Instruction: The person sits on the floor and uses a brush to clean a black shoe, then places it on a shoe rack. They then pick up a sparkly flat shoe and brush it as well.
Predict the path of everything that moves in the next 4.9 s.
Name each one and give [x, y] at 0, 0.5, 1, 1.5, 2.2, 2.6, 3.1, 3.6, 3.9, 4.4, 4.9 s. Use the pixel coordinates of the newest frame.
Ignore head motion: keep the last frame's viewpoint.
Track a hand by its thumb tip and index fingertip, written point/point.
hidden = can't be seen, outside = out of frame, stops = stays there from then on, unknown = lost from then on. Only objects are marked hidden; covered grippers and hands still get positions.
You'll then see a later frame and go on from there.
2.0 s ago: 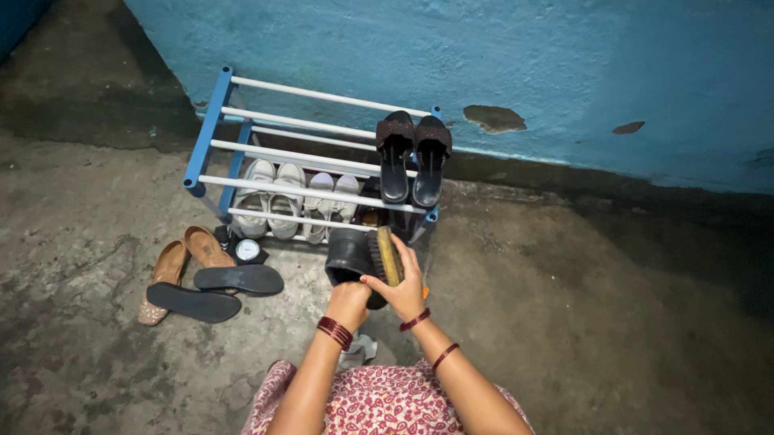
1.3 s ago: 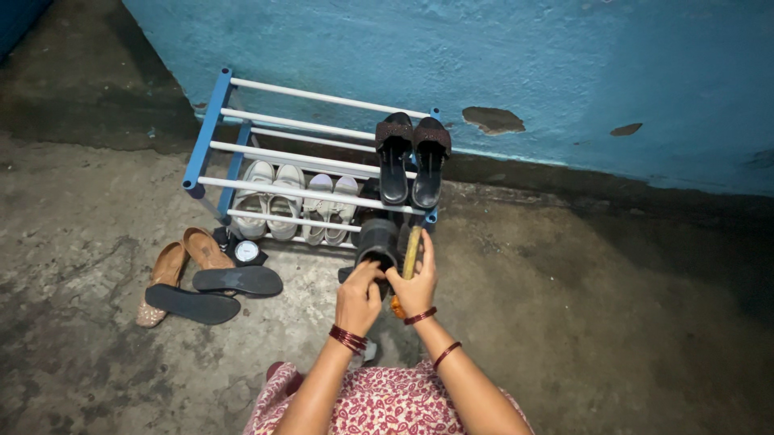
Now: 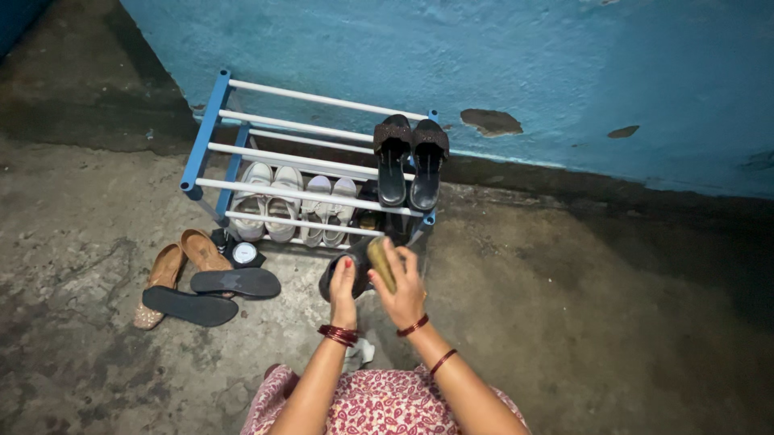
black leather shoe: [352, 267] [342, 274] [351, 284] [359, 282] [361, 283] [358, 285] [353, 288] [354, 288] [361, 284] [359, 285] [355, 289]
wooden shoe brush: [382, 263] [366, 277] [375, 272] [406, 257] [394, 259] [388, 264] [380, 281] [378, 290] [400, 258] [389, 264] [384, 281]
left hand: [344, 265]/[353, 256] [332, 252]/[342, 275] [333, 261]/[335, 282] [341, 265]/[338, 288] [346, 266]/[347, 285] [343, 263]/[341, 287] [344, 265]/[343, 286] [343, 264]/[335, 291] [347, 267]/[342, 291] stops
right hand: [371, 273]/[388, 240] [359, 292]/[362, 255] [367, 284]/[370, 249] [394, 263]/[404, 234] [383, 271]/[390, 242] [379, 276]/[384, 244] [375, 297]/[368, 259] [382, 313]/[366, 276] [388, 267]/[395, 237] [382, 279]/[384, 245] [379, 295]/[372, 258]

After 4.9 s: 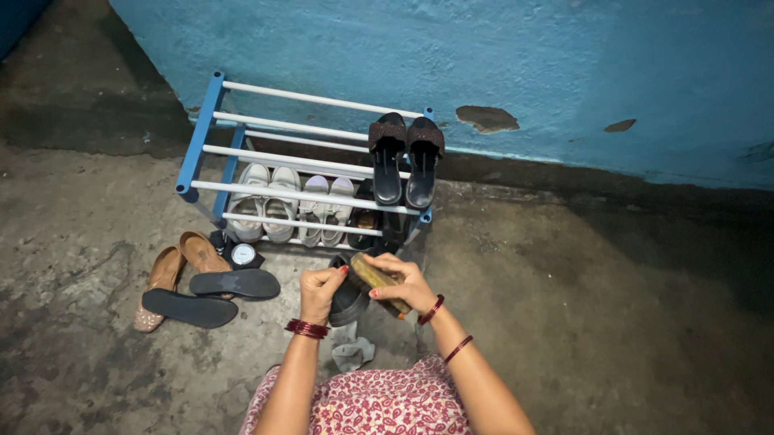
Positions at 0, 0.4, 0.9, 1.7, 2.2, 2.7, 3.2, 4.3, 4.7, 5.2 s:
black leather shoe: [350, 290] [348, 291] [357, 287] [353, 292] [364, 268] [367, 260] [365, 253] [353, 245] [338, 251] [341, 255]
wooden shoe brush: [377, 282] [374, 282] [393, 258] [377, 279] [390, 256] [396, 255] [389, 254] [409, 252] [352, 273] [358, 269]
left hand: [344, 271]/[338, 291] [342, 270]/[338, 289] [348, 281]/[333, 297] [348, 283]/[330, 297] [383, 314]/[371, 320] [388, 294]/[376, 306] [363, 288]/[356, 280] [329, 257]/[344, 254] [312, 253]/[334, 248] [321, 252]/[340, 251]
right hand: [373, 296]/[365, 259] [368, 295]/[363, 259] [381, 269]/[390, 238] [371, 293]/[368, 256] [376, 271]/[391, 240] [382, 271]/[403, 231] [373, 271]/[400, 229] [390, 280]/[421, 243] [358, 298]/[352, 266] [355, 295]/[358, 263]

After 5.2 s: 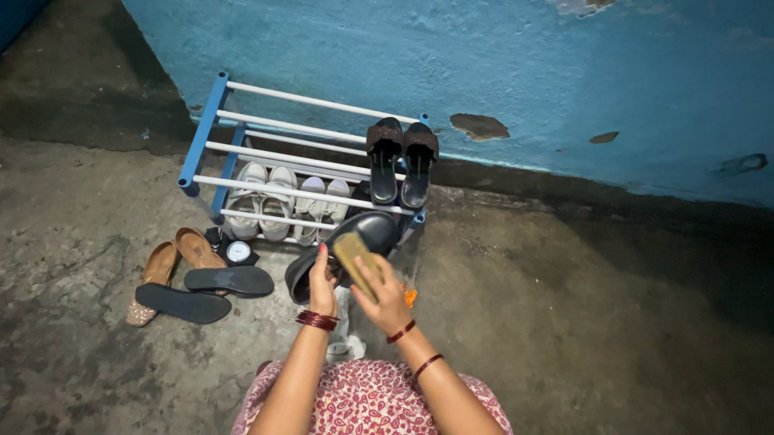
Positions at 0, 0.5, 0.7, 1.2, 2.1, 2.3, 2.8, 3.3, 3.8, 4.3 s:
wooden shoe brush: [358, 263] [394, 247] [354, 271] [375, 255] [401, 245] [391, 246] [404, 245] [396, 247] [379, 250] [364, 262]
left hand: [321, 247]/[339, 247] [325, 251]/[342, 251] [321, 252]/[339, 251] [333, 254]/[335, 272] [349, 263]/[351, 260] [352, 264]/[352, 263] [354, 266]/[350, 264] [352, 267]/[349, 265] [354, 268]/[349, 270] [354, 274]/[351, 277]
right hand: [353, 289]/[358, 257] [383, 266]/[398, 238] [351, 296]/[354, 265] [367, 280]/[378, 247] [392, 263]/[405, 233] [382, 268]/[395, 237] [394, 264]/[408, 234] [389, 267]/[400, 237] [376, 275]/[382, 245] [365, 286]/[367, 256]

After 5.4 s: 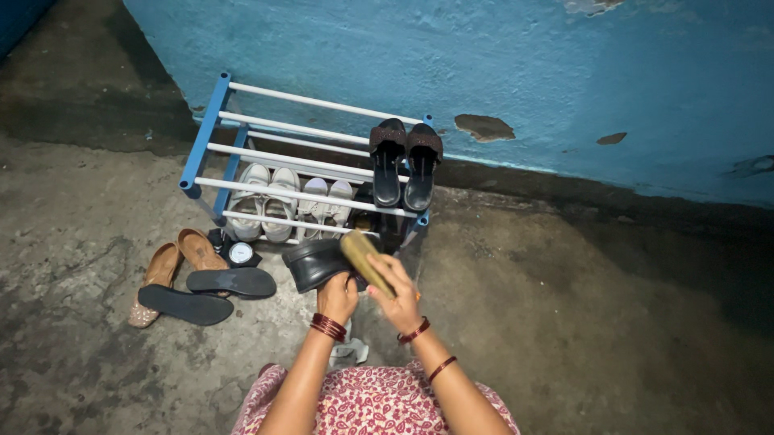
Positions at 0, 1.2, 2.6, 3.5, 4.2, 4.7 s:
black leather shoe: [330, 259] [345, 258] [356, 243] [351, 245] [343, 256] [344, 257]
wooden shoe brush: [366, 262] [372, 261] [350, 277] [375, 258] [390, 251] [354, 273]
left hand: [352, 278]/[354, 273] [333, 258]/[340, 265] [300, 259]/[336, 258] [298, 248]/[323, 261] [313, 256]/[327, 268] [315, 256]/[341, 252]
right hand: [369, 288]/[372, 258] [369, 287]/[373, 256] [353, 307]/[352, 278] [374, 282]/[378, 253] [382, 274]/[393, 244] [356, 301]/[354, 269]

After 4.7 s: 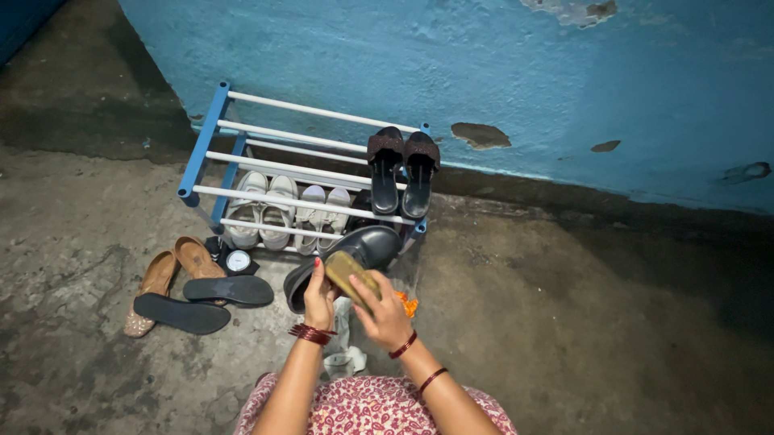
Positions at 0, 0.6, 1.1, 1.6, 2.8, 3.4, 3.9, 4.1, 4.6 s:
wooden shoe brush: [352, 279] [356, 277] [398, 253] [403, 251] [379, 260] [369, 268] [355, 279] [397, 254] [366, 271]
left hand: [314, 262]/[339, 259] [321, 266]/[341, 262] [321, 267]/[336, 273] [320, 263]/[326, 280] [314, 261]/[326, 278] [315, 264]/[330, 276] [321, 265]/[340, 269] [321, 263]/[326, 283] [326, 264]/[343, 269]
right hand: [355, 307]/[352, 276] [357, 306]/[359, 273] [388, 276]/[405, 246] [392, 272]/[409, 243] [375, 284]/[385, 253] [367, 293]/[374, 261] [356, 307]/[357, 275] [388, 275]/[404, 246] [364, 294]/[371, 262]

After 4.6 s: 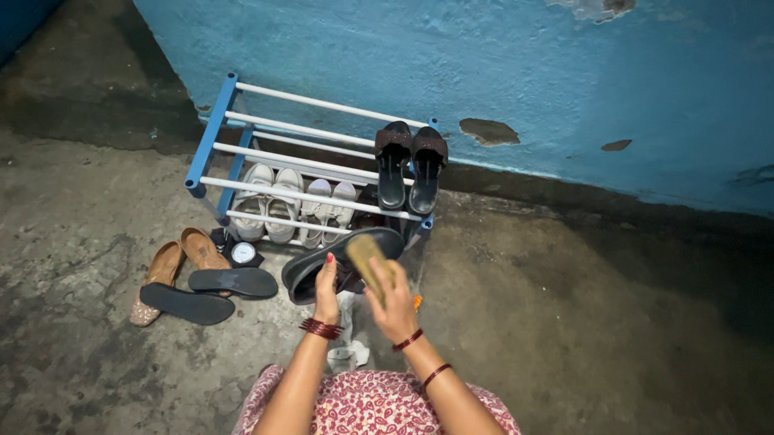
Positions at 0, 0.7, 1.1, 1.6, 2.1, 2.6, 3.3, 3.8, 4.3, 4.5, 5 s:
black leather shoe: [339, 261] [351, 262] [373, 264] [361, 269] [344, 246] [347, 251] [348, 273] [334, 277] [334, 273] [342, 284] [337, 285]
wooden shoe brush: [370, 266] [399, 262] [411, 263] [390, 265] [377, 271] [369, 263] [372, 264] [352, 287] [356, 290] [379, 268] [365, 288]
left hand: [329, 258]/[346, 264] [355, 302]/[361, 291] [372, 300]/[372, 295] [364, 279]/[371, 263] [300, 260]/[335, 253] [305, 262]/[342, 249] [341, 256]/[351, 258] [324, 255]/[333, 263] [323, 258]/[322, 283] [318, 260]/[315, 289] [312, 260]/[320, 282]
right hand: [367, 289]/[375, 257] [399, 282]/[399, 255] [381, 280]/[403, 259] [371, 281]/[399, 253] [371, 269]/[385, 255] [363, 274]/[381, 247] [365, 276]/[379, 245] [347, 303]/[352, 270] [353, 305]/[356, 274] [373, 279]/[383, 252] [359, 304]/[365, 271]

